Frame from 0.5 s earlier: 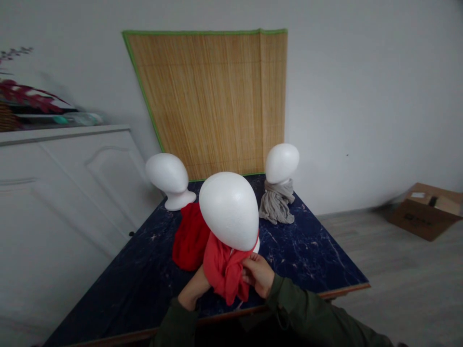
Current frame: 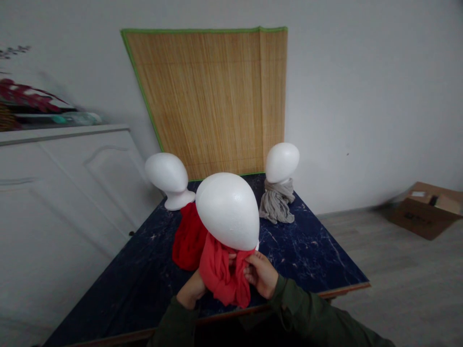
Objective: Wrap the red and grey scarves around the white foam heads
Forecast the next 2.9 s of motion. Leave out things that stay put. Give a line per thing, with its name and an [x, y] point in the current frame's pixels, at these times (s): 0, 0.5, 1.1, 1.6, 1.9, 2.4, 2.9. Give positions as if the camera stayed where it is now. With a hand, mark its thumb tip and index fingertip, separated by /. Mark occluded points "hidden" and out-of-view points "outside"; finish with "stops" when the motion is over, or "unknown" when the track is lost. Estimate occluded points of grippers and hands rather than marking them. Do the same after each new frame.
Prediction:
coral pink scarf: [225, 273] [228, 272] [227, 269] [237, 263] [232, 262] [266, 249] [307, 221]
white foam head: [229, 212] [229, 212] [229, 212] [229, 212] [228, 215] [265, 201] [313, 187]
left hand: [224, 264]/[227, 253] [225, 261]/[223, 244] [232, 266]/[238, 250] [228, 262]/[229, 265] [211, 257]/[215, 250] [254, 241]/[246, 219] [298, 215]/[292, 200]
right hand: [243, 258]/[243, 257] [240, 261]/[240, 258] [238, 283]/[242, 274] [258, 257]/[257, 252] [251, 253]/[253, 233] [282, 241]/[284, 226] [316, 224]/[320, 216]

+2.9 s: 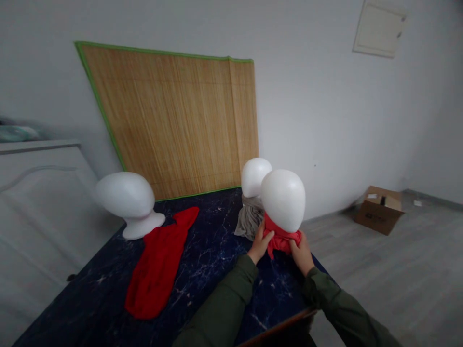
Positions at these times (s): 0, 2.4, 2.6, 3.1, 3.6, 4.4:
coral pink scarf: [281, 238] [268, 233] stops
deep red scarf: [159, 262] [204, 291] [208, 290] [215, 322] [211, 316] [226, 321]
left hand: [274, 231]/[268, 215] [199, 269]/[195, 277] [208, 283]/[208, 271] [226, 345]/[223, 337] [190, 306]/[184, 312] [236, 272]/[236, 273]
right hand: [292, 238]/[295, 228] [252, 236]/[246, 233] [255, 237]/[248, 234] [269, 247]/[263, 244] [283, 264]/[284, 263] [287, 267]/[287, 265]

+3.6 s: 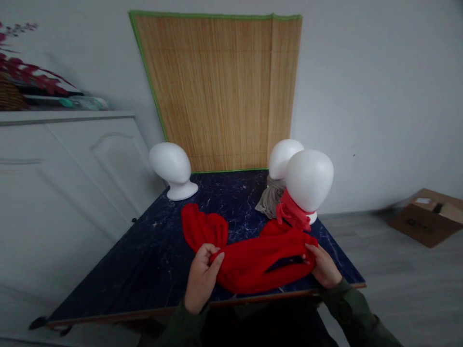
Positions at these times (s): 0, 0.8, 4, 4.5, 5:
deep red scarf: [246, 262] [255, 269] [298, 287] [280, 287] [252, 303]
white foam head: [171, 168] [171, 168] hidden [221, 221] [221, 221]
left hand: [222, 255]/[217, 258] [259, 240]/[259, 241] unknown
right hand: [304, 244]/[305, 243] [310, 246]/[309, 245] [308, 271]/[289, 262] [281, 253]/[258, 257] [297, 307]/[264, 296]

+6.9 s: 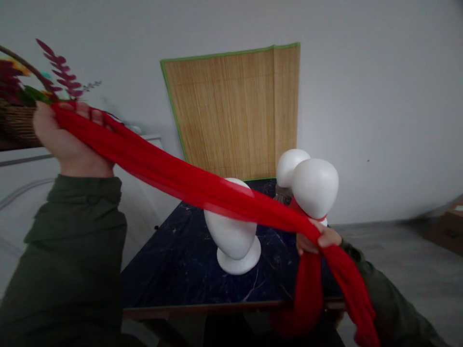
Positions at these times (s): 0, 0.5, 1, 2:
deep red scarf: [235, 200] [268, 222] [270, 243] [236, 271]
right hand: [321, 244]/[310, 243] [265, 200]/[263, 199] [278, 248]/[268, 233] [242, 301]/[247, 259]

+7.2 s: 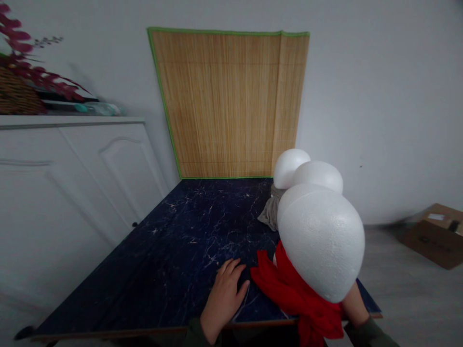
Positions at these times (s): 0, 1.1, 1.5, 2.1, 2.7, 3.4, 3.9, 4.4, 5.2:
deep red scarf: hidden [235, 245] [235, 247] [231, 242] [232, 243] [230, 248] [236, 251] [245, 255] [233, 243]
white foam head: hidden [238, 193] [237, 198] [235, 198] [235, 198] [235, 198] [235, 198] [235, 200] [164, 169]
left hand: [245, 281]/[246, 266] [234, 237]/[226, 215] [230, 236]/[232, 233] [212, 226]/[214, 224] [221, 236]/[222, 234] [209, 237]/[204, 234] [172, 232]/[167, 228] [240, 235]/[233, 219] [184, 190]/[168, 186]

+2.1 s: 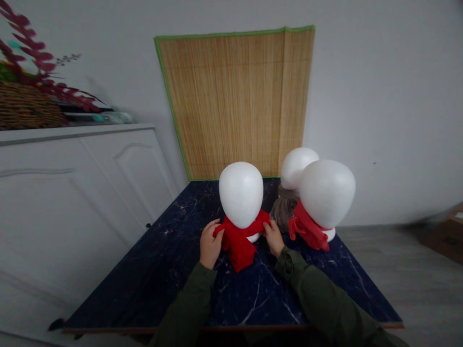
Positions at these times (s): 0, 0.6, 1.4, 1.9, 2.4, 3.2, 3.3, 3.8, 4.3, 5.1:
deep red scarf: [239, 243] [240, 244] [238, 249] [244, 252] [253, 256] [241, 245] [242, 244] [240, 244] [240, 244] [223, 248]
white foam head: [241, 197] [241, 197] [241, 197] [241, 197] [242, 201] [173, 172] [174, 174] [178, 176] stops
left hand: [220, 228]/[222, 225] [229, 237]/[230, 235] [218, 239]/[213, 235] [182, 234]/[177, 229] [248, 236]/[240, 220] [193, 192]/[178, 189] [192, 193]/[172, 191] [193, 195]/[175, 193] unknown

